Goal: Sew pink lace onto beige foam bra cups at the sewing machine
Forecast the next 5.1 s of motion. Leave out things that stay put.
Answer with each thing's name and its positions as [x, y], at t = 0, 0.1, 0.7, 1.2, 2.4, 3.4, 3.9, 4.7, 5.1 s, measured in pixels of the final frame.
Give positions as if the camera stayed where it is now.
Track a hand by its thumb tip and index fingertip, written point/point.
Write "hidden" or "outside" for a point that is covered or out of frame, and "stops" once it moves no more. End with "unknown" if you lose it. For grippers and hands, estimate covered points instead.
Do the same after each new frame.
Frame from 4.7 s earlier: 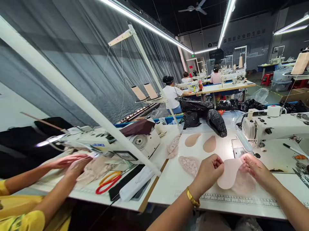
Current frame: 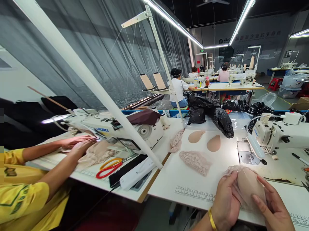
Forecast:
pink lace piece: [235, 180] [236, 179] [235, 166] [256, 193] [264, 190] [253, 178] [262, 179] [244, 162] [255, 180]
beige foam bra cup: [250, 187] [252, 187] [249, 181] [249, 166] [254, 173] [250, 169] [252, 163] [249, 159] [249, 164]
left hand: [238, 170]/[242, 170] [239, 169]/[242, 168] [243, 166]/[248, 166] [239, 180]/[245, 187] [246, 182]/[254, 184] [258, 148]/[261, 146] [256, 180]/[256, 183] [263, 187]/[271, 187] [244, 151]/[243, 157]
right hand: [255, 193]/[256, 177] [259, 190]/[258, 175] [262, 196]/[265, 175] [256, 165]/[253, 172] [263, 166]/[255, 169] [259, 165]/[254, 167] [260, 164]/[255, 167] [262, 178]/[260, 185] [258, 153]/[264, 161]

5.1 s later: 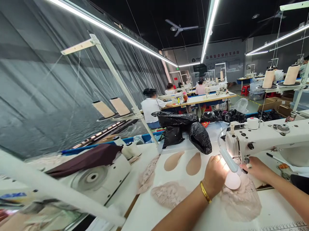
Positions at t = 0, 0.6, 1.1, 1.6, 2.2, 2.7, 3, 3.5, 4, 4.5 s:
pink lace piece: [242, 199] [248, 201] [244, 205] [243, 203] [244, 200] [244, 203] [241, 205] [242, 201] stops
beige foam bra cup: [233, 180] [244, 189] hidden hidden hidden hidden hidden [234, 180] stops
metal thread snips: [290, 194] [291, 191] [255, 188] [256, 186] [265, 182] [258, 189] [248, 186] [264, 182] [280, 179] [280, 179]
left hand: [226, 166]/[227, 174] [242, 184]/[244, 191] [240, 184]/[242, 190] [241, 180]/[244, 188] [241, 180]/[242, 188] [239, 181]/[240, 188] [239, 182]/[239, 188] [229, 169]/[227, 172] [230, 169]/[231, 175] [230, 170]/[232, 174]
right hand: [240, 164]/[247, 171] [297, 198]/[290, 195] [253, 193]/[256, 194] [247, 185]/[254, 197] [258, 179]/[264, 192] [254, 189]/[255, 188] [245, 185]/[250, 190] [255, 167]/[253, 162] [237, 169]/[240, 172] [236, 169]/[240, 171]

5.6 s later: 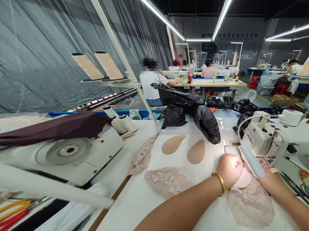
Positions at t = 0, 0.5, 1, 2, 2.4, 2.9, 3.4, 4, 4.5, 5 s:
pink lace piece: [251, 203] [250, 203] [251, 202] [254, 230] [252, 226] [252, 224] [250, 215] [257, 217] [258, 214] [256, 213]
beige foam bra cup: [243, 178] [243, 178] [246, 179] [258, 225] [255, 228] [256, 226] [253, 219] [240, 176] [240, 173] [243, 177]
left hand: [239, 165]/[241, 171] [239, 165]/[240, 171] [244, 173]/[243, 178] [235, 197]/[259, 204] [237, 194]/[245, 194] [243, 196]/[248, 196] [250, 200]/[248, 193] [235, 208]/[241, 211] [237, 208]/[244, 211] [238, 208]/[245, 210]
right hand: [247, 166]/[251, 170] [245, 167]/[246, 168] [252, 165]/[252, 165] [270, 228]/[275, 180] outside/[269, 189] [270, 226]/[263, 187] [267, 227]/[264, 187] [261, 170]/[257, 177] [255, 173]/[247, 173] [256, 176]/[247, 175]

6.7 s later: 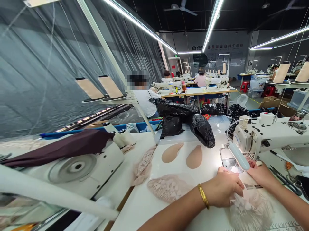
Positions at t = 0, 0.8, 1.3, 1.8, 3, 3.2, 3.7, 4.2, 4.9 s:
pink lace piece: [251, 210] [253, 205] [255, 203] [257, 202] [245, 195] [245, 196] [241, 187] [240, 181] [234, 170]
beige foam bra cup: [240, 176] [243, 183] [246, 183] [246, 184] [241, 179] [240, 179] [235, 168] [234, 165] [237, 175]
left hand: [230, 200]/[239, 202] [234, 204]/[241, 202] [234, 200]/[244, 198] [237, 204]/[245, 201] [230, 185]/[237, 188] [228, 186]/[235, 188] [226, 179]/[237, 179] [226, 175]/[235, 176] [240, 195]/[233, 176]
right hand: [244, 162]/[247, 169] [248, 175]/[242, 181] [249, 173]/[239, 172] [250, 174]/[239, 169] [251, 173]/[240, 170] [251, 177]/[244, 182] [252, 175]/[244, 172] [252, 169]/[249, 168] [248, 173]/[244, 177]

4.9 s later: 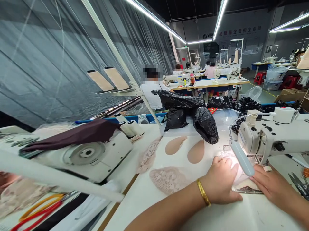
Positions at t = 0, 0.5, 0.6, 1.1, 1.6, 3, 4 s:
pink lace piece: [238, 170] [245, 179] [245, 179] [241, 176] [240, 174] [236, 165] [238, 174]
beige foam bra cup: [240, 176] [248, 183] [248, 183] [242, 179] [241, 177] [239, 171] [235, 162]
left hand: [242, 199]/[235, 176] [232, 184]/[238, 182] [232, 182]/[238, 184] [230, 174]/[239, 180] [228, 171]/[236, 178] [231, 171]/[232, 175] [234, 178]/[236, 177]
right hand: [254, 176]/[248, 179] [260, 171]/[253, 171] [260, 170]/[253, 171] [255, 175]/[256, 181] [253, 174]/[242, 170] [258, 170]/[255, 171] [256, 182]/[246, 177]

